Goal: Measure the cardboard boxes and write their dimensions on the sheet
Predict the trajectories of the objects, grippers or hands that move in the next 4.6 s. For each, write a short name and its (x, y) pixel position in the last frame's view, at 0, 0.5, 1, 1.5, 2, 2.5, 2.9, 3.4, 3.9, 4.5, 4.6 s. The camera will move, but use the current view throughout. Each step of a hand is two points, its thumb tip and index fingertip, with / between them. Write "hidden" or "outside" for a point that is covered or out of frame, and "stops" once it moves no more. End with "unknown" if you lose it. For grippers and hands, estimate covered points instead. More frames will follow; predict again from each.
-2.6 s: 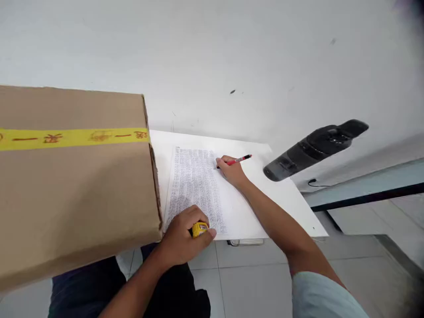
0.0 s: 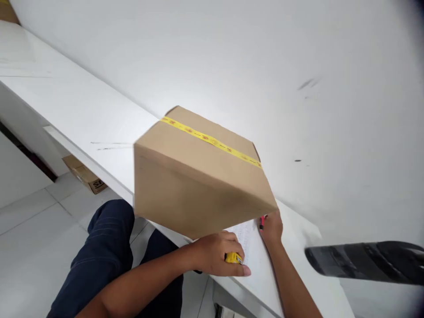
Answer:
yellow tape measure: (233, 258) (222, 287) outside (332, 193) (294, 180) (296, 181) (303, 198) (304, 238) (265, 107) (233, 104) (228, 102)
red and black pen: (262, 222) (259, 219) (254, 216) (246, 209) stops
left hand: (248, 276)/(240, 264) (237, 316)/(237, 312) outside outside/(5, 98) (86, 124)/(109, 120) (131, 151)/(143, 130) (78, 134)/(71, 125) (217, 285)/(193, 299) (257, 202)/(233, 196) (229, 170)/(217, 172) (228, 171)/(218, 172)
right hand: (259, 200)/(259, 205) (238, 277)/(232, 257) outside/(177, 293) (391, 217)/(377, 175) (316, 196)/(323, 166) (318, 197)/(328, 169) (346, 225)/(342, 183) unknown

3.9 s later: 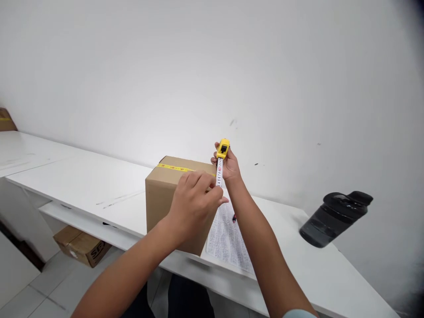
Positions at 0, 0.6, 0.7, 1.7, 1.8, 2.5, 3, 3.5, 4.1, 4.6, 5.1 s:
cardboard box with yellow tape: (176, 199) (176, 199) (176, 199) (176, 199) (176, 199) (176, 199) (176, 199) (176, 199) (199, 215) (193, 219) (149, 226)
yellow tape measure: (223, 148) (207, 150) (203, 149) (208, 153) (210, 153) (241, 171) (192, 275) (211, 265) (200, 295) (204, 296) (192, 297)
left hand: (227, 195)/(216, 195) (211, 185)/(207, 189) (211, 186)/(208, 189) (212, 186)/(209, 188) (208, 188)/(209, 185) (171, 204)/(173, 197) (182, 296)/(180, 285) (144, 213)/(148, 203) (174, 191)/(172, 181) (162, 195)/(160, 187) (98, 268)/(87, 252)
right hand: (226, 143)/(224, 143) (207, 144)/(204, 146) (204, 144)/(201, 145) (210, 147)/(207, 149) (211, 146)/(209, 149) (257, 168)/(248, 164) (204, 264)/(194, 246) (209, 230)/(205, 223) (192, 255)/(187, 279) (198, 250)/(184, 267) (179, 266)/(179, 281)

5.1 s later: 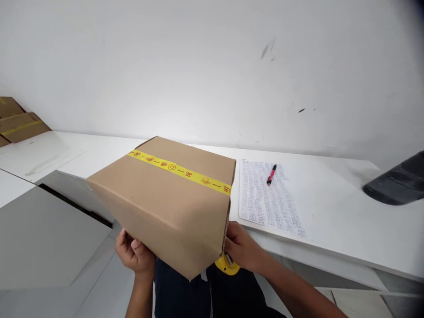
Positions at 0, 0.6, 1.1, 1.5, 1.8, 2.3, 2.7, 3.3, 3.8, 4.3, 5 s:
cardboard box with yellow tape: (171, 203) (209, 194) (216, 185) stops
yellow tape measure: (227, 263) (238, 252) (265, 250) (261, 250) (255, 241) (323, 253) (248, 202) (273, 216) (247, 208) (248, 208) (246, 213)
left hand: (136, 239)/(124, 227) (174, 179)/(168, 174) unknown
right hand: (209, 237)/(212, 248) (228, 213)/(219, 237) (276, 225)/(254, 218) (295, 253)/(259, 213) (273, 255)/(261, 212) (315, 282)/(327, 225) (256, 212)/(277, 200) (267, 225)/(285, 201) (237, 215)/(263, 199) (235, 213)/(261, 195) (233, 218)/(256, 200)

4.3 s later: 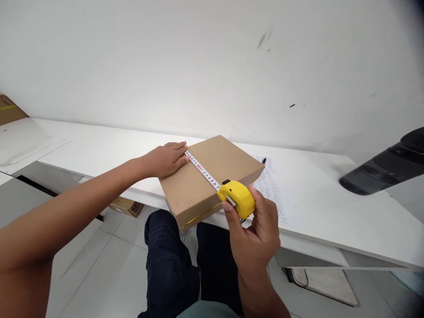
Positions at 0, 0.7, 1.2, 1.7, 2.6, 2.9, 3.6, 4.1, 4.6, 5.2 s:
yellow tape measure: (237, 198) (234, 203) (232, 216) (218, 257) (226, 259) (266, 259) (247, 193) (251, 194) (251, 193) (251, 190)
red and black pen: (264, 163) (264, 163) (264, 163) (264, 163) (264, 163) (260, 164) (297, 161) (302, 162) stops
left hand: (190, 158)/(189, 149) (190, 154)/(181, 155) unknown
right hand: (224, 203)/(249, 185) (222, 208)/(244, 190) (226, 224)/(252, 217) (219, 261)/(219, 251) (297, 163)/(291, 154) (272, 161)/(266, 160) (285, 151)/(275, 163) (281, 157)/(280, 167) (284, 158)/(282, 167) (286, 156)/(284, 165)

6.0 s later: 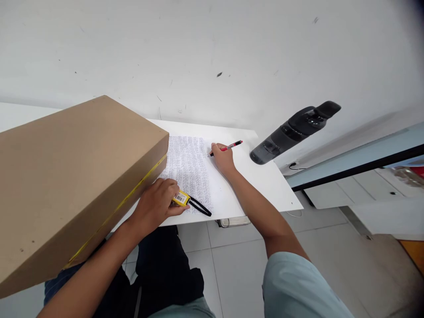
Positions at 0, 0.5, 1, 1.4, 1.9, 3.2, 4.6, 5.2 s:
yellow tape measure: (181, 198) (180, 198) (181, 201) (175, 203) (175, 204) (179, 213) outside (172, 119)
red and black pen: (227, 148) (227, 148) (226, 148) (227, 147) (228, 148) (213, 163) (185, 187) (185, 187)
left hand: (185, 205)/(175, 199) (185, 204)/(173, 199) (192, 213)/(184, 195) (188, 204)/(171, 202) (189, 204)/(171, 202) (197, 228)/(178, 210) unknown
right hand: (212, 145)/(212, 155) (214, 144)/(212, 154) (214, 144)/(212, 155) (214, 144)/(212, 154) (214, 144)/(212, 154) (203, 155)/(203, 157) outside/(140, 288) (172, 112)/(173, 105)

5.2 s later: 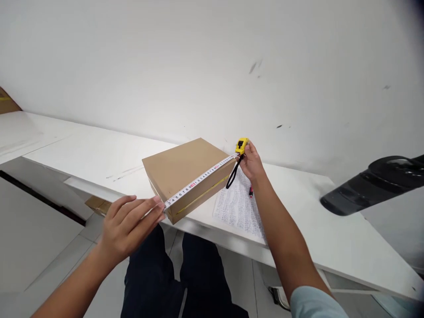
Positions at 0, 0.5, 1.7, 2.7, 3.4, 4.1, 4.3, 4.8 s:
cardboard box with yellow tape: (189, 177) (189, 177) (189, 177) (189, 177) (189, 177) (179, 180) (177, 181) (176, 182)
yellow tape measure: (242, 147) (238, 147) (197, 201) (199, 194) (205, 233) (230, 218) (240, 212) (237, 202)
left hand: (158, 210)/(168, 209) (167, 201)/(170, 193) (176, 143)/(178, 150) (184, 151)/(179, 155) (196, 201)/(182, 206) (183, 151)/(172, 148) (179, 150)/(169, 154) (134, 220)/(134, 192)
right hand: (244, 142)/(244, 138) (240, 148)/(242, 139) (193, 204)/(202, 191) (191, 195)/(200, 183) (201, 233)/(217, 218) (228, 215)/(222, 210) (237, 210)/(232, 205) (236, 202)/(230, 202)

